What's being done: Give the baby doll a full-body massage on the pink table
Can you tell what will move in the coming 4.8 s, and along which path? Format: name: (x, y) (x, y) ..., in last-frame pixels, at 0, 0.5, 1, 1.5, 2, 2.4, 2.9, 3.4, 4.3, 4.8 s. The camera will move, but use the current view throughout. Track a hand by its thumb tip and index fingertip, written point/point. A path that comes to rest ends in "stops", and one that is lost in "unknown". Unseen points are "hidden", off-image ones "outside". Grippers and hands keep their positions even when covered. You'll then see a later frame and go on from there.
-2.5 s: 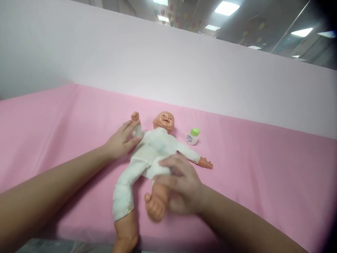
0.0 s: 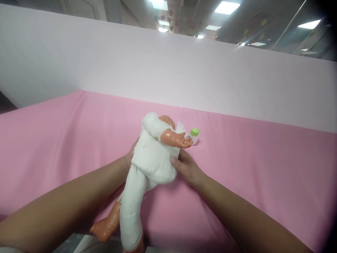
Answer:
baby doll with white cloth body: (153, 158) (154, 156) (157, 151) (160, 145) (166, 148) (164, 148) (165, 148) (163, 153) stops
right hand: (171, 157)/(164, 149) (167, 164)/(168, 145) (169, 158)/(172, 146) (166, 163)/(171, 144) (162, 172)/(172, 142) (169, 177)/(174, 142) (172, 164)/(172, 155) (169, 167)/(166, 162) (168, 165)/(164, 154) (167, 158)/(163, 150)

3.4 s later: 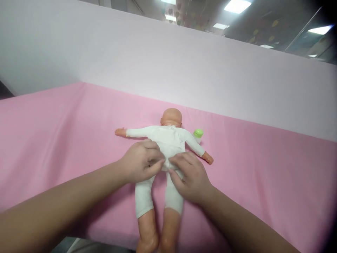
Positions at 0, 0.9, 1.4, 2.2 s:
left hand: (163, 161)/(164, 162) (162, 158)/(165, 159) (165, 154)/(166, 152) (165, 143)/(169, 140)
right hand: (171, 169)/(168, 163) (170, 167)/(166, 154) (168, 159)/(165, 150) (167, 152)/(168, 138)

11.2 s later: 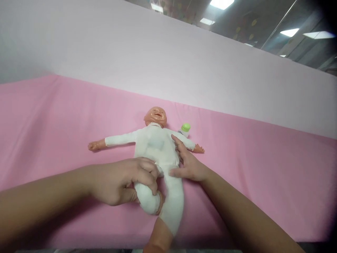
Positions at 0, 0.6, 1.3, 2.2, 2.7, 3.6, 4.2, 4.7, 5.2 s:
left hand: (147, 202)/(158, 206) (145, 202)/(160, 183) (146, 172)/(159, 148) (147, 140)/(150, 135) (157, 107)/(154, 107) (150, 114)/(150, 109) (153, 113)/(150, 109) (154, 115)/(150, 109) (152, 112)/(152, 109)
right hand: (170, 175)/(173, 135) (162, 171)/(166, 143) (166, 199)/(163, 149) (160, 171)/(159, 147) unknown

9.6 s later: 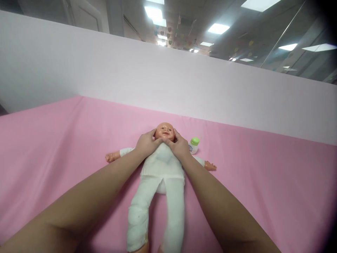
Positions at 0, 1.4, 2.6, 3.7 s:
left hand: (164, 138)/(161, 132) (163, 135)/(161, 132) (160, 132)/(160, 132) (160, 131)/(160, 134)
right hand: (164, 139)/(174, 128) (166, 137)/(173, 127) (171, 133)/(171, 132) (172, 133)/(171, 132)

